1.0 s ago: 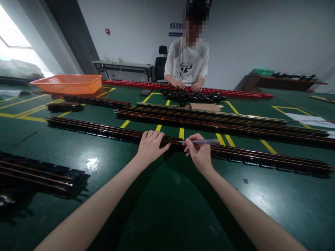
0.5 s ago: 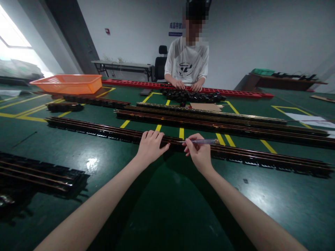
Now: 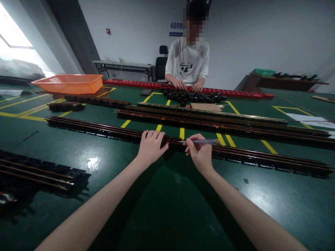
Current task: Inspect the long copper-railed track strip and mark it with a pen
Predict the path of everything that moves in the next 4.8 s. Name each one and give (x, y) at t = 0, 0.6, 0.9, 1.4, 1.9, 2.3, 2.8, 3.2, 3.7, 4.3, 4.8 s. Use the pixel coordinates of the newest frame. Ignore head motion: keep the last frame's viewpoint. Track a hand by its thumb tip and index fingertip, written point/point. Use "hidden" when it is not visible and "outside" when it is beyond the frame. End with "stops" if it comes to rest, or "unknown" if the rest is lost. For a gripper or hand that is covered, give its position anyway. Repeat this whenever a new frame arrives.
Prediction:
long black copper-railed track strip: (167, 143) (165, 142) (163, 142) (162, 142) (158, 140) (156, 140) stops

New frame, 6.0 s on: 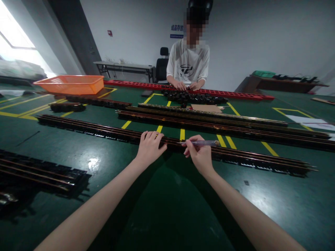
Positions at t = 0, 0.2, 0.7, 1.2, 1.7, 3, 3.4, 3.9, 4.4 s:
long black copper-railed track strip: (153, 139) (153, 140) (152, 139) (152, 140) (148, 138) (145, 138) stops

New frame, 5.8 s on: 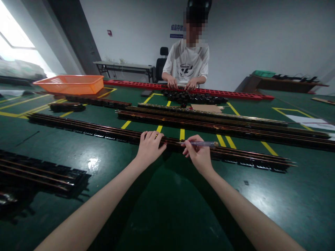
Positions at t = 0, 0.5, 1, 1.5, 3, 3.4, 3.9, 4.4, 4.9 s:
long black copper-railed track strip: (141, 137) (140, 137) (137, 137) (135, 137) (133, 136) stops

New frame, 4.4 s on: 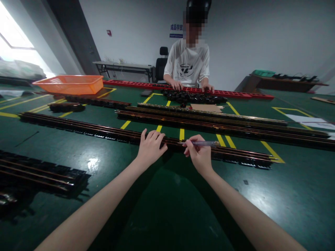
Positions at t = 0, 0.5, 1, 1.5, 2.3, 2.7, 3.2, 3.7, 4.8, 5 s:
long black copper-railed track strip: (130, 136) (130, 136) (129, 136) (125, 135) (122, 135) stops
left hand: (165, 142)/(165, 137) (166, 143)/(165, 138) (163, 142)/(166, 137) (159, 141)/(166, 137) (157, 141)/(165, 137) (158, 142)/(165, 136) (169, 145)/(165, 136) (168, 144)/(165, 137) stops

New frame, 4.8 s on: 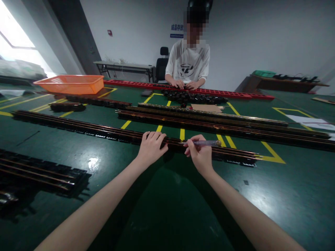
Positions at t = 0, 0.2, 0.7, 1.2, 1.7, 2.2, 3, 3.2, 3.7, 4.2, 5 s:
long black copper-railed track strip: (120, 135) (120, 135) (119, 134) (117, 134) (114, 133) (113, 133) (113, 133) (112, 133) stops
right hand: (187, 140)/(189, 143) (187, 140)/(189, 144) (185, 140)/(188, 143) (186, 140)/(188, 143) (188, 138)/(191, 141) (194, 139)/(197, 138) (192, 139)/(196, 138) (190, 140)/(194, 140) stops

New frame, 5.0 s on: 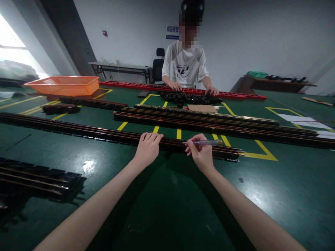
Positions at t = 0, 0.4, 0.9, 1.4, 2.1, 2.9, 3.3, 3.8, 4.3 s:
long black copper-railed track strip: (105, 135) (103, 134) (100, 133) (99, 133) (98, 133) (98, 132) (100, 133) stops
gray pen: (203, 142) (202, 142) (201, 143) (202, 142) (202, 141) (209, 144) (209, 144) (209, 145) (214, 144)
left hand: (157, 143)/(163, 137) (155, 142)/(162, 137) (153, 142)/(161, 137) (156, 142)/(163, 136) (167, 146)/(168, 138) (172, 147)/(172, 138) stops
right hand: (187, 140)/(190, 143) (185, 141)/(188, 144) (186, 140)/(189, 144) (187, 140)/(190, 144) (187, 140)/(190, 144) (195, 141)/(197, 145) (193, 142)/(196, 144) (193, 144)/(196, 145) (196, 143)/(199, 145)

